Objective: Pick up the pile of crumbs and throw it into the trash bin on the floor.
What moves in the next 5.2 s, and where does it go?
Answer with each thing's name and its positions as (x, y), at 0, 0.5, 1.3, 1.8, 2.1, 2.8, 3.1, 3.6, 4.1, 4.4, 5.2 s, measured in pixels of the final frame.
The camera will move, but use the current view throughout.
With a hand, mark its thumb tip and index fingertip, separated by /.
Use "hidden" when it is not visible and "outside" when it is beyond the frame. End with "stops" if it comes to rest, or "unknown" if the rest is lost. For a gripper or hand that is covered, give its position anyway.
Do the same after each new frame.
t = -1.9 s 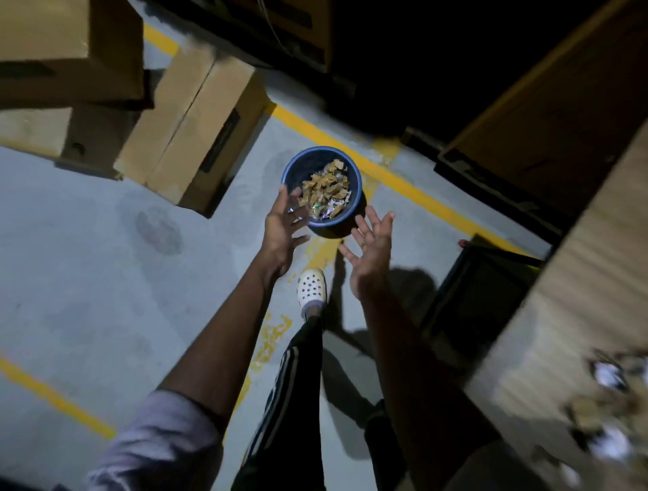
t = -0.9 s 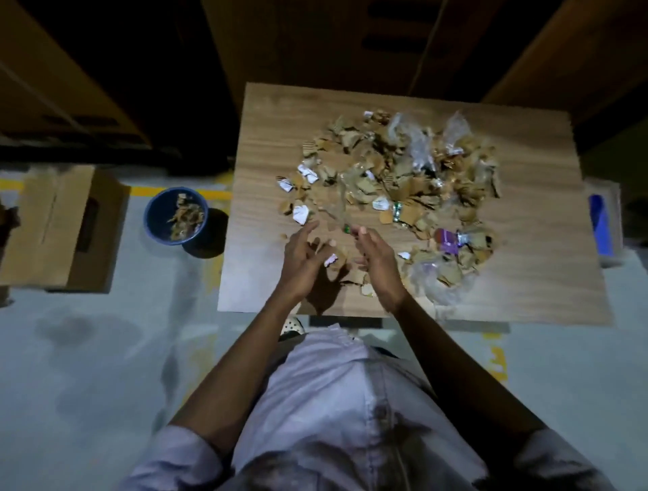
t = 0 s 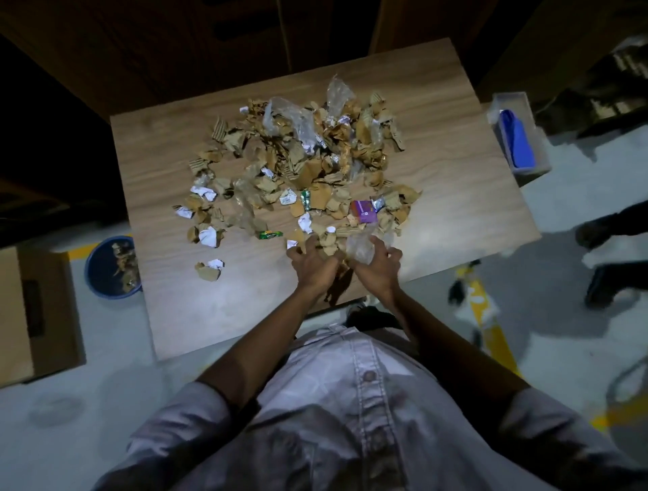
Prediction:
handful of cardboard scraps, clear plastic and a purple wrapper: (352, 231) (342, 208) (334, 176) (339, 187) (336, 181) (340, 184) (332, 180) (334, 193) (329, 188) (330, 192) (315, 198)
left hand: (346, 253)/(318, 239) (335, 236)/(309, 199) (334, 236)/(294, 208) (324, 217)/(286, 220) (348, 187)/(306, 193) (316, 160)/(298, 185) (324, 158)/(322, 176) (290, 167)/(269, 183) (278, 201)/(276, 226) (299, 192)/(321, 202) (300, 182)/(323, 183)
right hand: (350, 260)/(370, 239) (342, 238)/(358, 204) (336, 223)/(325, 197) (405, 194)/(409, 185) (356, 181)/(361, 169) (374, 120)/(382, 117) (338, 147)/(339, 140) (384, 169)/(393, 171) (358, 123)/(368, 128) (303, 144)/(311, 118) (320, 211)/(311, 208)

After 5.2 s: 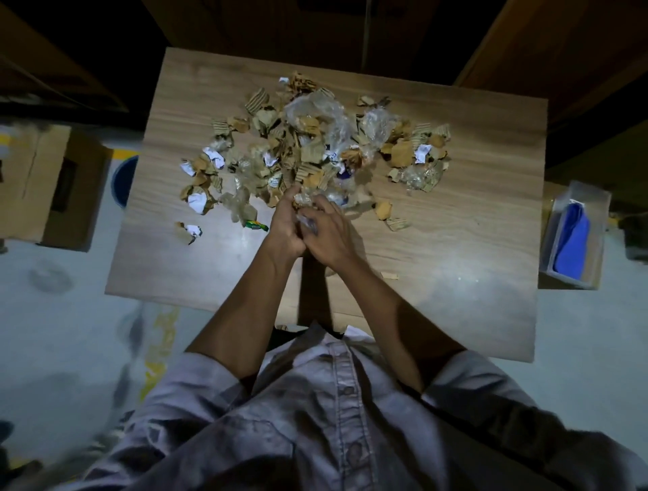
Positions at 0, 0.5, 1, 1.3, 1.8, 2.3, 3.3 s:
handful of cardboard scraps, clear plastic and a purple wrapper: (312, 211) (302, 221) (309, 222) (311, 232) (318, 235) (322, 233) (316, 239)
left hand: (298, 191)/(318, 203) (288, 205)/(293, 205) (310, 217)/(318, 220) (305, 236)/(319, 224) (298, 214)/(320, 214) (276, 230)/(298, 236) (301, 210)/(320, 220)
right hand: (306, 228)/(299, 221) (293, 233)/(300, 216) (280, 214)/(299, 197) (280, 254)/(290, 208) (314, 237)/(318, 215) (334, 214)/(354, 193) (300, 214)/(313, 210)

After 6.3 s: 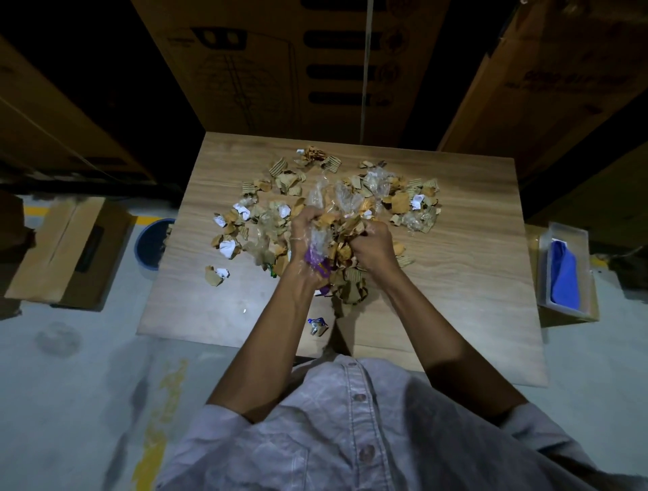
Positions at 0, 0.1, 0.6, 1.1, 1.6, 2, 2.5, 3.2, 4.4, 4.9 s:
handful of cardboard scraps, clear plastic and a purple wrapper: (330, 241) (329, 240) (320, 238) (311, 237) (335, 244) (334, 241) (344, 231) (341, 227) (235, 245) (129, 251)
right hand: (346, 243)/(338, 241) (343, 242)/(337, 239) (359, 226)/(361, 213) (345, 227)/(333, 218) (348, 223)/(342, 197) (348, 199)/(323, 218) (344, 212)/(336, 204) (356, 203)/(354, 224) (224, 230)/(235, 211) (100, 228)/(88, 234)

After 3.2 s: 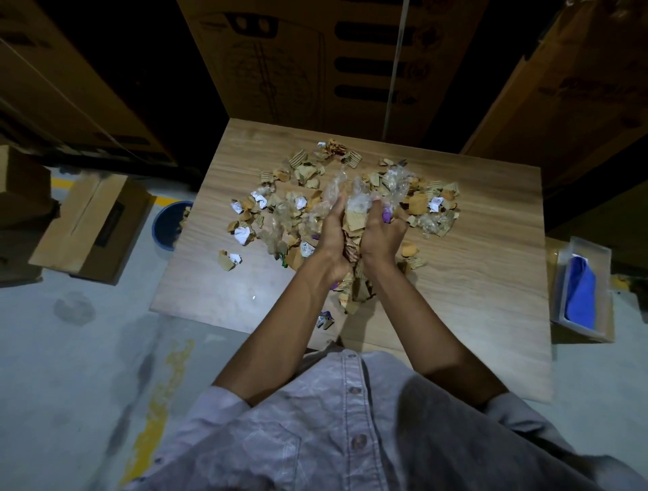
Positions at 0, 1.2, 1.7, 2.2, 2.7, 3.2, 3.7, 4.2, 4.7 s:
handful of cardboard scraps, clear plastic and a purple wrapper: (356, 223) (258, 232) (164, 232) (137, 211) (143, 201) (177, 225) stops
left hand: (344, 200)/(371, 213) (238, 204)/(252, 208) (117, 211)/(121, 220) (84, 195)/(95, 200) (112, 180)/(112, 175) (151, 205)/(162, 208) (145, 205)/(162, 207) (134, 202)/(160, 205) (129, 209)/(150, 211)
right hand: (375, 200)/(371, 221) (242, 217)/(253, 198) (124, 204)/(112, 209) (107, 182)/(106, 196) (120, 169)/(123, 179) (165, 201)/(162, 203) (183, 205)/(181, 211) (159, 212)/(168, 210) (167, 215)/(167, 218)

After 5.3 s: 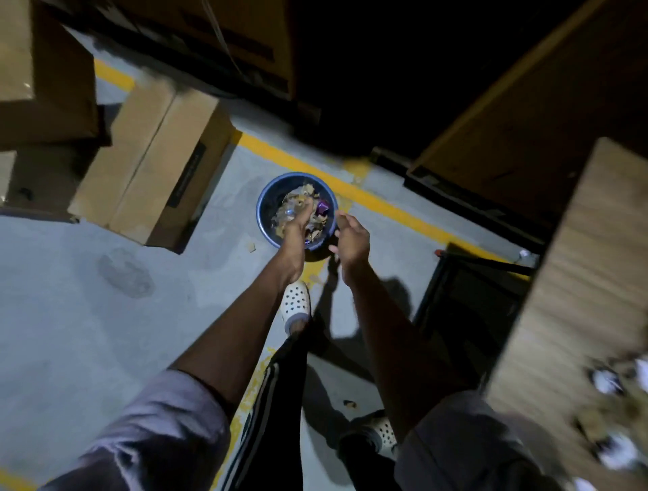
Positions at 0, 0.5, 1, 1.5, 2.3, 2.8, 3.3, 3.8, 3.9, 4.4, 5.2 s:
left hand: (315, 201)/(325, 202) outside outside outside outside outside outside outside outside outside outside
right hand: (337, 216)/(329, 216) outside outside outside outside outside outside outside outside outside outside

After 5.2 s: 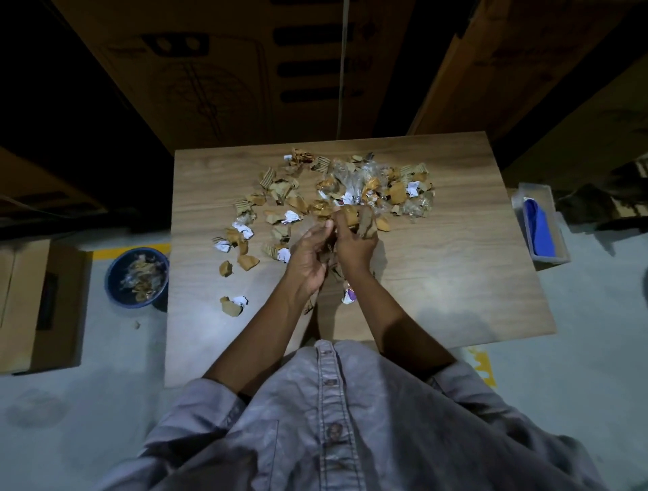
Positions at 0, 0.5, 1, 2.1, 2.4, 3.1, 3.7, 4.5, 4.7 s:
bunch of torn cardboard and paper scraps: (336, 231) (333, 226) (349, 230) (326, 219) (321, 234) (340, 224) (350, 222) (340, 216) (338, 220)
left hand: (333, 227)/(338, 225) (318, 192)/(330, 205) (352, 211)/(364, 213) unknown
right hand: (335, 218)/(347, 216) (329, 220)/(337, 217) (342, 226)/(344, 207) (295, 217)/(317, 193) (294, 226)/(318, 199) (334, 217)/(337, 221) (343, 216)/(340, 222) (336, 215)/(348, 193) (330, 217)/(338, 197)

